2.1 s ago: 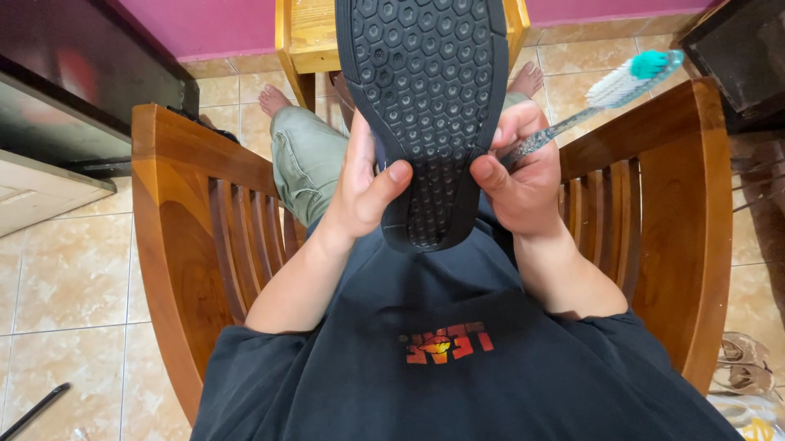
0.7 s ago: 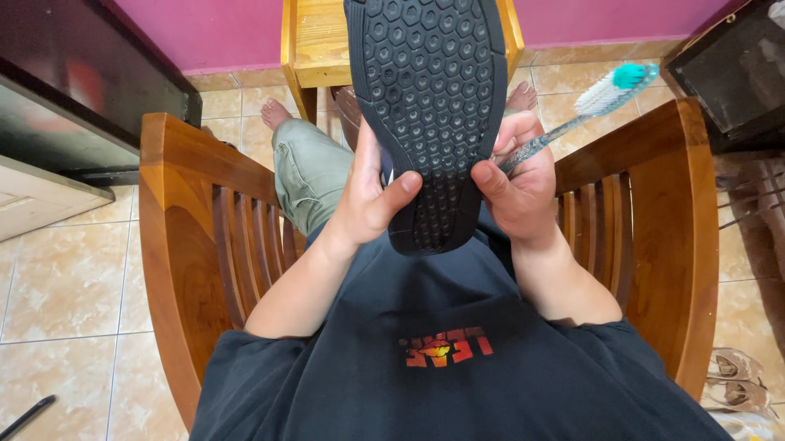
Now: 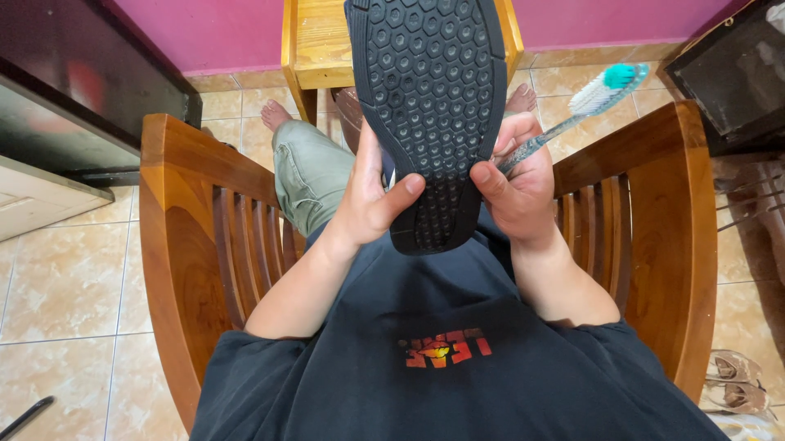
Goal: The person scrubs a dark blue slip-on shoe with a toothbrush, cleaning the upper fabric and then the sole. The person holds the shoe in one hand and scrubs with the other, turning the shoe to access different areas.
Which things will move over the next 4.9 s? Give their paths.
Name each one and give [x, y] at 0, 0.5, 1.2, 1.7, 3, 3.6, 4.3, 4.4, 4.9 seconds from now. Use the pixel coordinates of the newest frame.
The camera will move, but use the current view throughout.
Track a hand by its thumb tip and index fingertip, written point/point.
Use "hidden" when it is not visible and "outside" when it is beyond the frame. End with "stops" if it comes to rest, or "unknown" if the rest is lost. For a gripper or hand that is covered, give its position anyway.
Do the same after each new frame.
right hand: [478, 162]/[501, 147] [479, 163]/[499, 148] [472, 167]/[497, 153] [466, 172]/[494, 160] [461, 174]/[493, 159] [459, 175]/[491, 162] [459, 175]/[491, 160] [458, 173]/[490, 161] [465, 174]/[521, 103]

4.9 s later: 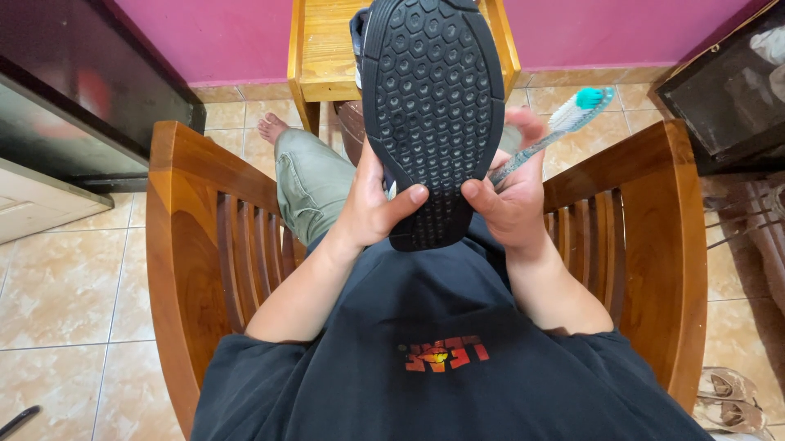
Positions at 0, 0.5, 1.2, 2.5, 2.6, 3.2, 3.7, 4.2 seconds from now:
left hand: [427, 190]/[383, 105] [429, 189]/[391, 107] [435, 188]/[398, 97] [430, 189]/[381, 99] stops
right hand: [465, 184]/[519, 118] [459, 184]/[490, 140] [462, 184]/[490, 140] [459, 177]/[490, 133] [460, 176]/[500, 123] [459, 176]/[490, 126] stops

